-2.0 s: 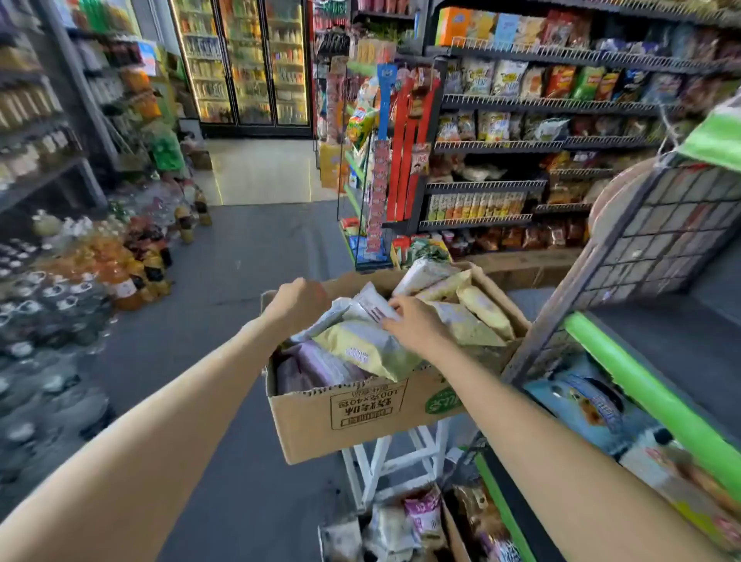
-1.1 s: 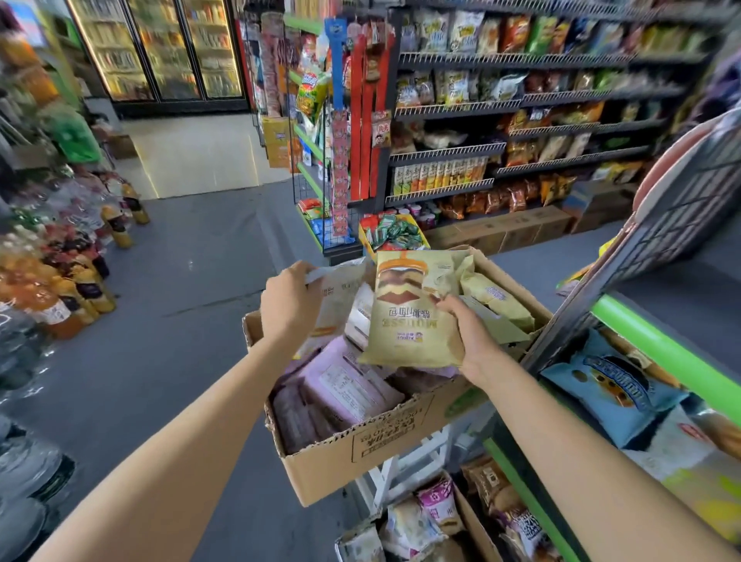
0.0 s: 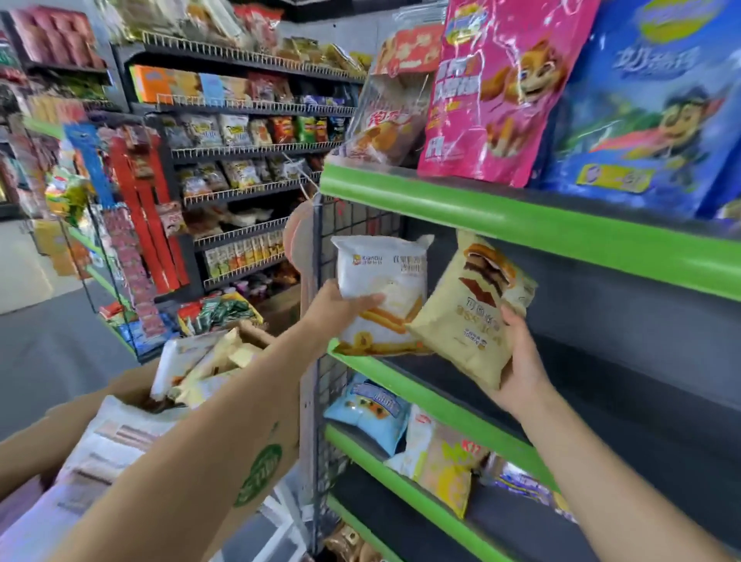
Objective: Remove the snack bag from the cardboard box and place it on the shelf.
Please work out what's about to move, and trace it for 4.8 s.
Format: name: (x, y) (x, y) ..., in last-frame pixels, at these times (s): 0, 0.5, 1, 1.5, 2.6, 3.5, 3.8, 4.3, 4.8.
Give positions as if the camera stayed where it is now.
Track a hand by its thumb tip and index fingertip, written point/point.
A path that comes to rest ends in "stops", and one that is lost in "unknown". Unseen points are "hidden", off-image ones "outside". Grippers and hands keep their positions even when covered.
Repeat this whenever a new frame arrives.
pale yellow mousse bread bag: (475, 308) (503, 288) (486, 286) (493, 289) (485, 291) stops
white toast bag with orange print: (382, 294) (415, 275) (417, 276) (427, 263) (423, 268) (430, 257) stops
pale yellow mousse bread bag: (231, 391) (231, 391) (231, 391) (231, 391) (231, 391) (231, 391) (231, 391) (201, 380) (201, 365)
left hand: (384, 299)/(376, 292) (413, 266)/(398, 264) (408, 266)/(404, 268) (413, 258)/(410, 254) (429, 298)/(441, 254) (354, 324)/(359, 325) (216, 364)/(225, 364) (172, 447)/(171, 392) (158, 395)/(150, 398)
right hand: (495, 301)/(469, 303) (522, 285)/(518, 283) (506, 292)/(515, 281) (497, 255)/(505, 248) (465, 259)/(468, 249) (376, 278)/(369, 271) (253, 340)/(253, 334) (208, 391)/(226, 362) (222, 327)/(233, 335)

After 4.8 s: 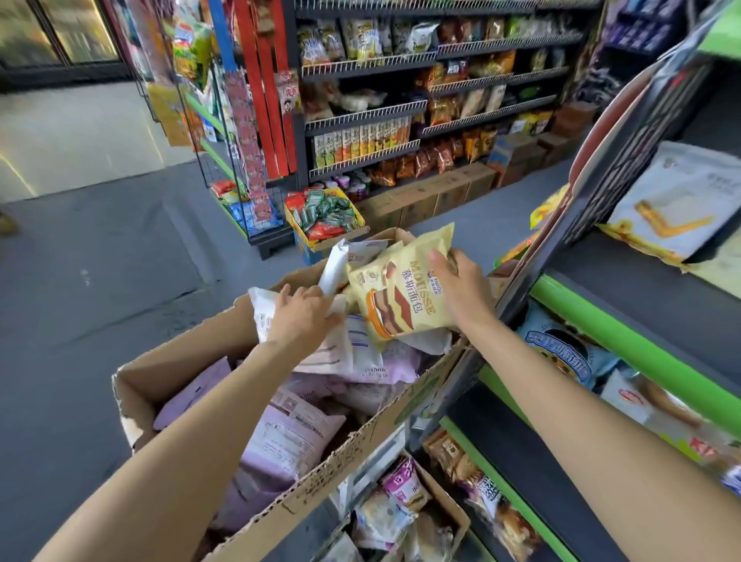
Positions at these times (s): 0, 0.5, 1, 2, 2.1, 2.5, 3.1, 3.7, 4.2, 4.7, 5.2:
pale yellow mousse bread bag: (403, 287) (535, 260) (716, 251) (734, 267) outside stops
yellow and white Molafei bag: (303, 334) (453, 328) (713, 310) (732, 245) outside outside (720, 216) (678, 193) (676, 209) (674, 202) (674, 202)
pale yellow mousse bread bag: (376, 276) (376, 276) (376, 276) (376, 276) (376, 276) (376, 276) (376, 276) (376, 276) (376, 276) (376, 276) (389, 260)
left hand: (341, 307)/(328, 306) (545, 276)/(510, 247) outside outside/(735, 173) outside/(709, 170) (733, 153)/(720, 200) (725, 200)/(699, 167) (677, 200)/(644, 149) (637, 217)/(653, 175) (514, 285)/(519, 284) (389, 287)/(373, 255)
right hand: (433, 246)/(432, 255) (546, 234)/(542, 228) outside outside outside outside outside (724, 228)/(729, 206) (709, 236)/outside (601, 281)/(579, 261) (422, 294)/(422, 267)

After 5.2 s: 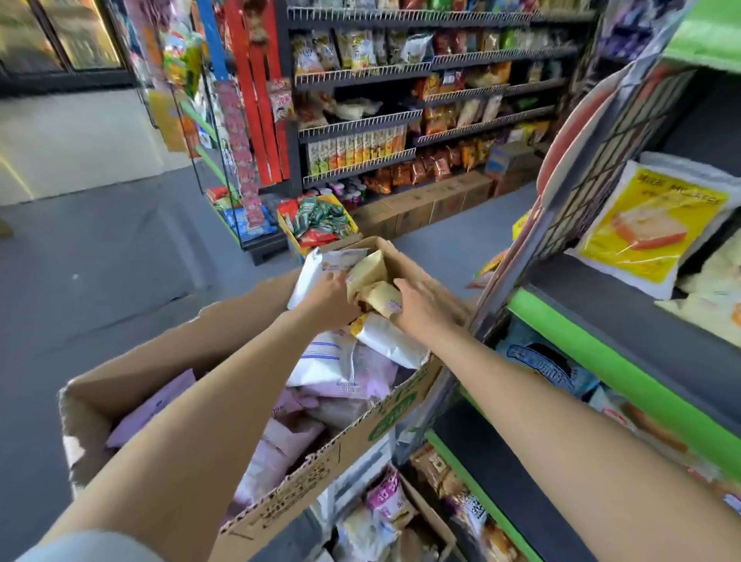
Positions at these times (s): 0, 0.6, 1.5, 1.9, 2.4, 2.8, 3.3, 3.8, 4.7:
pale yellow mousse bread bag: (384, 299) (392, 287) (526, 300) outside outside outside outside outside outside
pale yellow mousse bread bag: (365, 272) (365, 278) (439, 284) (640, 298) (698, 276) (710, 286) (739, 297) outside outside
left hand: (360, 300)/(345, 267) (342, 293)/(334, 279) (455, 284)/(424, 295) (633, 288)/(573, 279) (665, 260)/(637, 250) (676, 271)/(640, 257) (688, 277)/(668, 266) outside/(715, 282) (466, 300)/(470, 305)
right hand: (394, 308)/(396, 280) (404, 303)/(416, 269) (551, 338)/(575, 296) outside outside outside/(736, 274) outside/(740, 255) outside (538, 311)/(526, 292)

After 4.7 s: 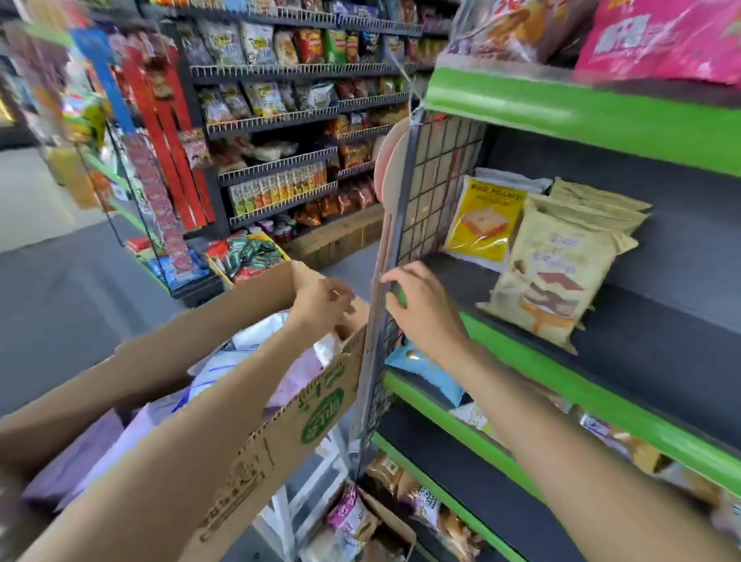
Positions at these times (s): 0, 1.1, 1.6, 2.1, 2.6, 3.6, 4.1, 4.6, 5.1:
white and blue Molafei blueberry bag: (220, 371) (231, 354) (194, 340) (282, 305) (358, 313) (426, 291) (419, 289) (418, 261) (434, 245)
white bread bag with brown print: (261, 331) (294, 324) (274, 299) (292, 229) (440, 290) (508, 274) (470, 219) (469, 196) (481, 216)
left hand: (346, 294)/(352, 298) (202, 345)/(197, 340) (183, 324)/(178, 332) (255, 300)/(255, 292) (342, 318)/(347, 297) (425, 284)/(435, 257) (420, 273)/(415, 265) (423, 242)/(403, 236) (443, 226)/(420, 216)
right hand: (388, 290)/(380, 278) (272, 308)/(304, 319) (284, 282)/(281, 268) (336, 256)/(301, 288) (428, 277)/(416, 275) (474, 246)/(472, 248) (467, 243)/(476, 218) (489, 188)/(493, 166) (503, 195)/(498, 181)

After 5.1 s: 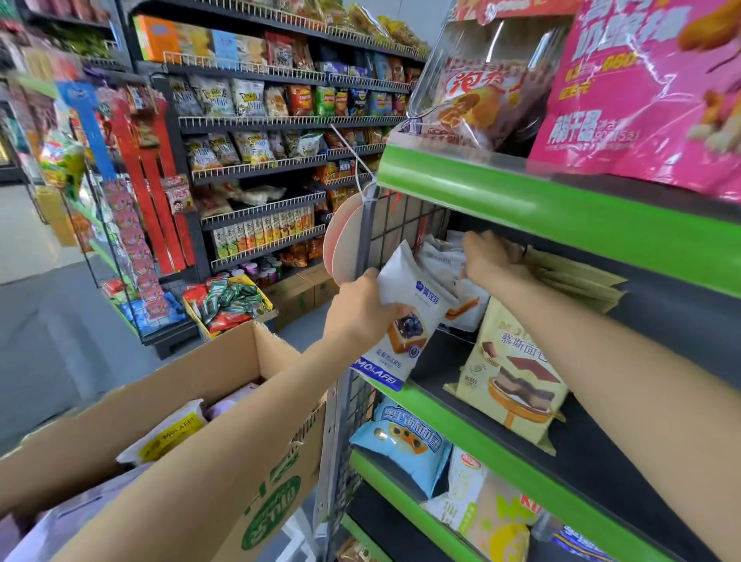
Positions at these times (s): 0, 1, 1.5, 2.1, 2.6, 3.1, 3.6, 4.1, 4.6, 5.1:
white and blue Molafei blueberry bag: (403, 315) (429, 294) (437, 306) (445, 314) stops
white bread bag with brown print: (454, 284) (468, 316) hidden hidden hidden hidden hidden hidden hidden hidden
white toast bag with orange print: (279, 421) (279, 421) (279, 421) (279, 421) (271, 421) (286, 404) (251, 375) (419, 350) (421, 348) (421, 332)
purple mousse bread bag: (231, 465) (231, 465) (231, 465) (231, 465) (231, 465) (238, 452) (167, 382) (298, 376) (323, 362) (333, 353)
left hand: (407, 303)/(382, 290) (425, 285)/(406, 262) (416, 334)/(433, 290) (315, 364)/(323, 363) (209, 470)/(215, 423) (218, 481)/(212, 436) (144, 380)/(143, 386) (280, 372)/(251, 357) (313, 358)/(285, 359) (317, 346)/(313, 351)
right hand: (475, 264)/(471, 248) (433, 293)/(441, 271) (452, 287)/(448, 247) (356, 338)/(347, 335) (253, 419)/(251, 391) (264, 411)/(277, 390) (247, 370)/(282, 317) (428, 333)/(418, 285) (401, 306)/(398, 305) (400, 305)/(392, 285)

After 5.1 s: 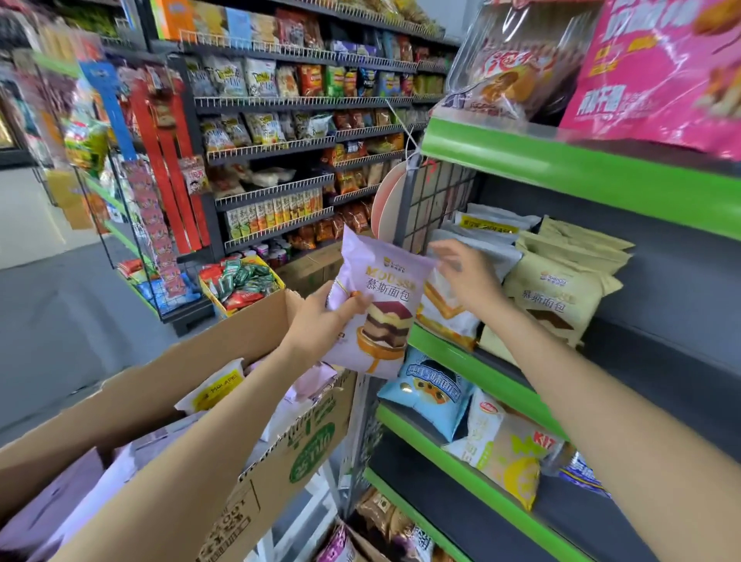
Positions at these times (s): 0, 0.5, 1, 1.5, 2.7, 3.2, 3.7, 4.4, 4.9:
purple mousse bread bag: (380, 304) (637, 309) (679, 312) (666, 309) hidden hidden hidden (674, 300) (674, 300)
purple mousse bread bag: (178, 436) (178, 436) (178, 436) (178, 436) (178, 436) (166, 444) (168, 427) (433, 391) (666, 446)
purple mousse bread bag: (168, 518) (168, 518) (168, 518) (168, 518) (168, 518) (168, 518) (193, 348) (493, 315) outside
left hand: (372, 293)/(365, 300) (647, 284)/(596, 276) (656, 309)/(643, 309) (647, 304)/(625, 292) (182, 427)/(166, 416) (161, 454)/(127, 462) (193, 392)/(180, 366) (468, 358)/(446, 316) (736, 408)/(669, 364)
right hand: (436, 264)/(428, 247) (644, 310)/(665, 284) (720, 322)/(722, 312) (688, 318)/(710, 311) (213, 422)/(221, 412) (192, 438)/(226, 429) (219, 350)/(230, 349) (491, 305)/(476, 296) (727, 333)/(706, 336)

